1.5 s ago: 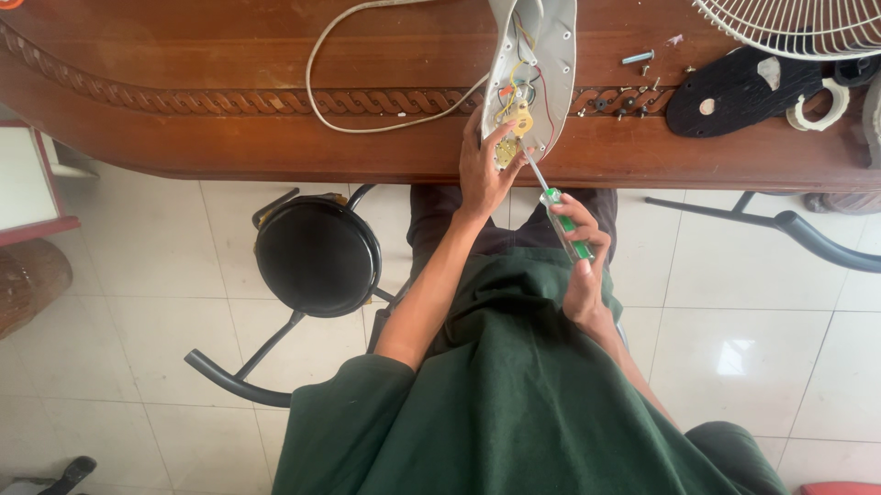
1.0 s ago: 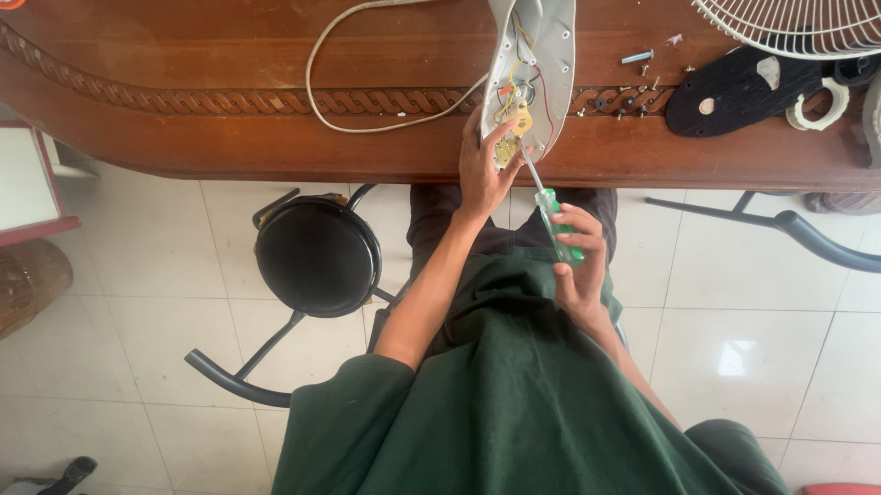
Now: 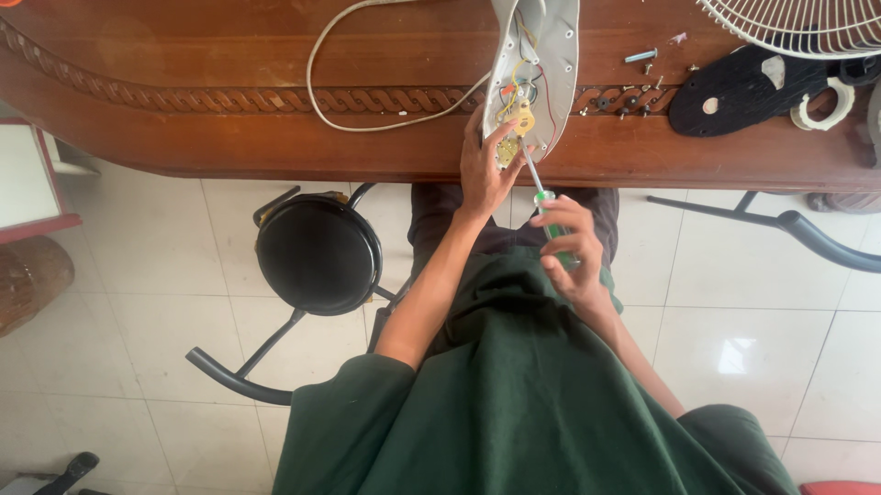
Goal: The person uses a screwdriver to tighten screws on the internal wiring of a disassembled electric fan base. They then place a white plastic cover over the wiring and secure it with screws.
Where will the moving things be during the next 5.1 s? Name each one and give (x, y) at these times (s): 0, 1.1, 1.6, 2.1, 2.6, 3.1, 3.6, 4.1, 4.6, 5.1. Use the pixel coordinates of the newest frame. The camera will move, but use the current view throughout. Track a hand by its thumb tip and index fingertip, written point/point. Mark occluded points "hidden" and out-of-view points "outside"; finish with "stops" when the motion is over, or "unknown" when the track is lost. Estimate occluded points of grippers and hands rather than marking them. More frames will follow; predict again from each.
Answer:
right hand: (541, 258)/(549, 244) (560, 267)/(564, 237) (541, 264)/(571, 234) (549, 260)/(562, 233) (562, 248)/(585, 229) (593, 276)/(578, 234) (574, 271)/(566, 237) (561, 268)/(571, 233) (558, 259)/(575, 234) (594, 259)/(577, 238)

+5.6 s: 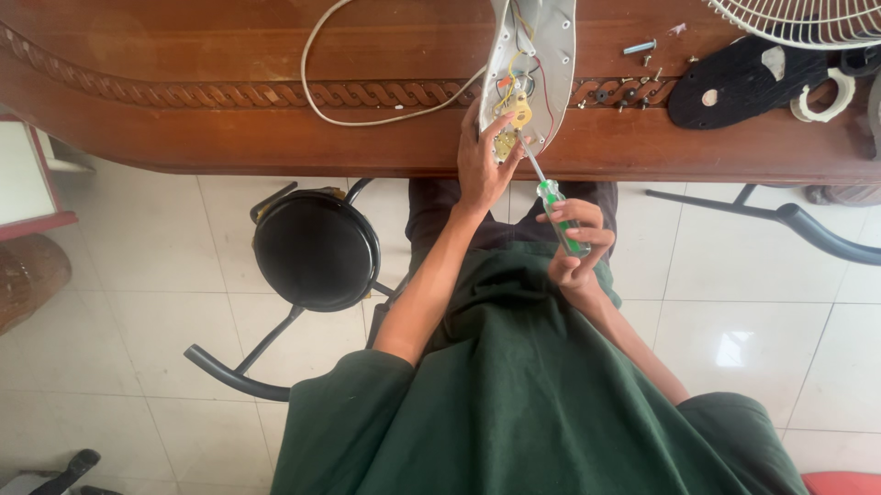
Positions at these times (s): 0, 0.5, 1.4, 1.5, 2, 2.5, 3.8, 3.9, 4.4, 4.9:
right hand: (568, 264)/(573, 227) (567, 251)/(583, 228) (620, 230)/(606, 190) (622, 232)/(595, 192) (574, 243)/(553, 201) (584, 223)/(552, 207) (562, 215)/(553, 224) (562, 215)/(554, 222) (563, 216)/(540, 206) (562, 218)/(534, 202)

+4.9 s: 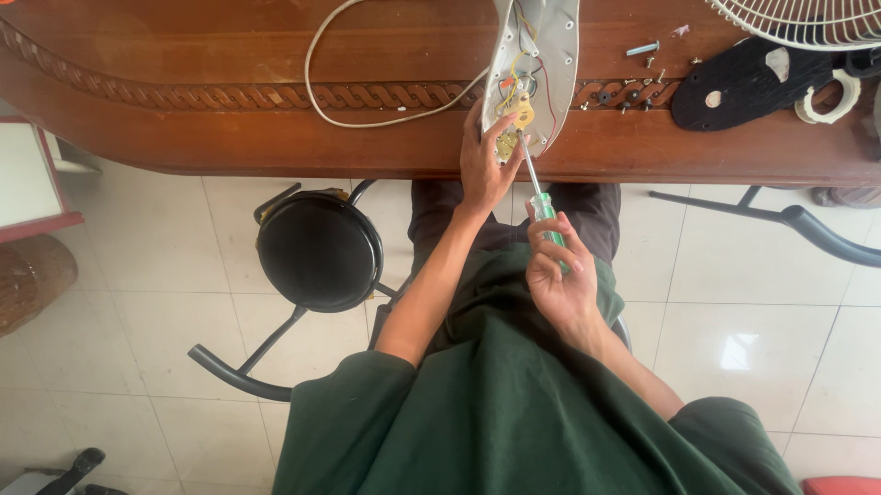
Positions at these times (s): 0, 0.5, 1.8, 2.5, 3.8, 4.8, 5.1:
green-handled screwdriver: (541, 203) (541, 203) (538, 200) (536, 186) (530, 182) (546, 175) (552, 171)
right hand: (564, 219)/(535, 203) (561, 218)/(530, 201) (557, 210)/(528, 200) (550, 217)/(542, 172) (529, 208)/(539, 164) (567, 182)/(536, 162) (576, 180)/(546, 156)

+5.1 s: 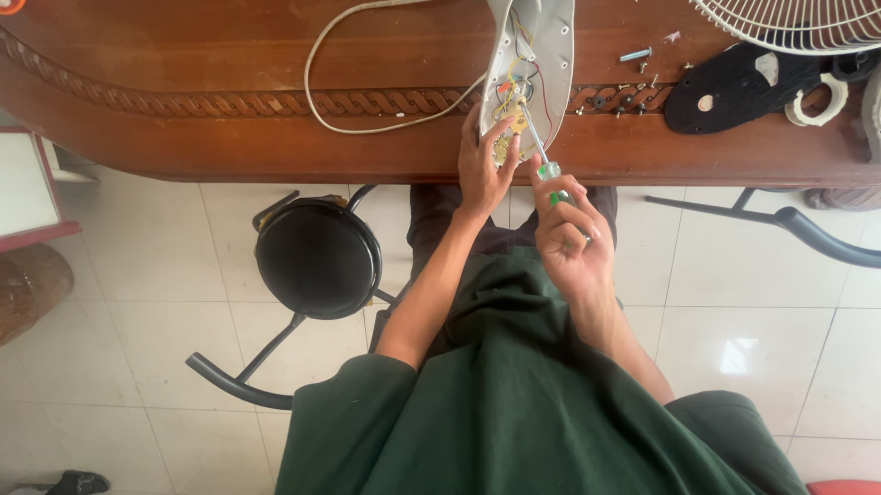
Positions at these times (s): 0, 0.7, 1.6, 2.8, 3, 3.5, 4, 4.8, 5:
green-handled screwdriver: (549, 172) (543, 177) (593, 127) (586, 110) (586, 108) (584, 105) (596, 103) stops
white fan base housing with wiring: (529, 76) (528, 70) (528, 69) (535, 72) (535, 72) (535, 72) (535, 72) (510, 74) (512, 74)
left hand: (517, 137)/(508, 116) (516, 136)/(506, 114) (511, 142)/(501, 117) outside (673, 494)/(646, 491) outside (547, 94)/(511, 43) (480, 107)/(463, 80) (482, 107)/(469, 80)
right hand: (573, 181)/(543, 157) (566, 184)/(535, 165) (591, 153)/(615, 115) (586, 129)/(605, 115) (588, 128)/(606, 117) (591, 128)/(603, 119) (604, 124)/(616, 110) (538, 132)/(555, 95) (537, 135)/(558, 94)

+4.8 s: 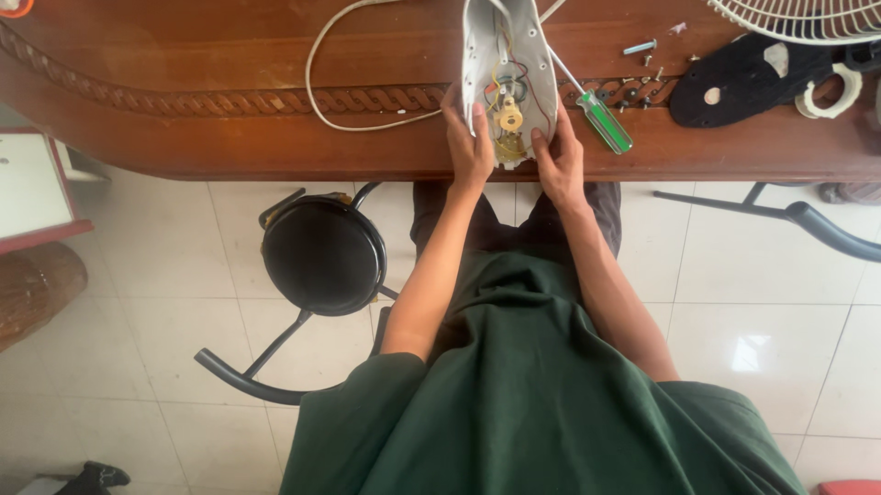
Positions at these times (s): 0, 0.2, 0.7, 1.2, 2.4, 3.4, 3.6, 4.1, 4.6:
left hand: (477, 106)/(460, 79) (479, 106)/(466, 79) (494, 109)/(463, 77) (535, 152)/(476, 90) (516, 136)/(467, 93) (525, 142)/(469, 97) (529, 147)/(466, 98) (525, 140)/(466, 99) (522, 138)/(465, 100)
right hand: (535, 130)/(553, 93) (534, 133)/(555, 92) (533, 132)/(550, 91) (536, 127)/(547, 100) (530, 131)/(546, 101) stops

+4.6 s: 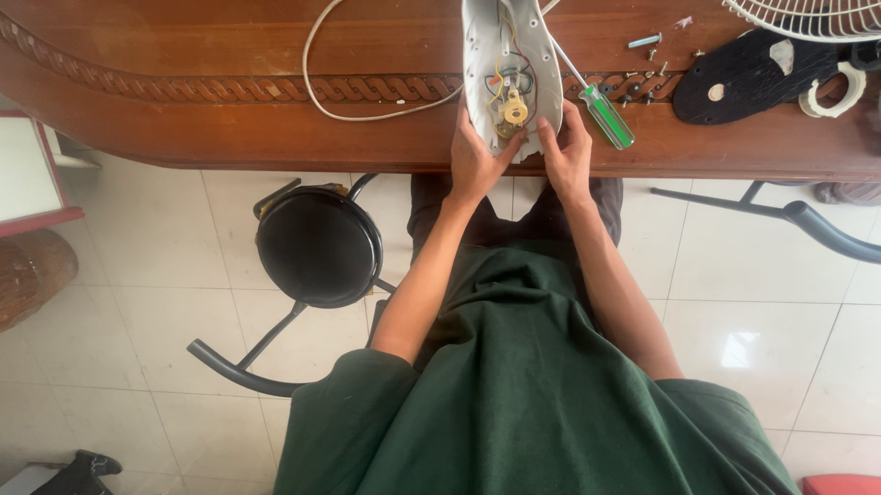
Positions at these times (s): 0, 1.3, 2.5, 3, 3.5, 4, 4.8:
left hand: (525, 131)/(468, 91) (529, 135)/(469, 90) (526, 136)/(470, 95) (521, 135)/(469, 93) (518, 138)/(466, 97) (517, 135)/(460, 98) (490, 130)/(468, 92)
right hand: (541, 120)/(547, 100) (540, 118)/(547, 104) (532, 127)/(545, 101) (549, 124)/(559, 92) (759, 126)/(771, 112) (744, 131)/(744, 123) (709, 152)/(708, 144)

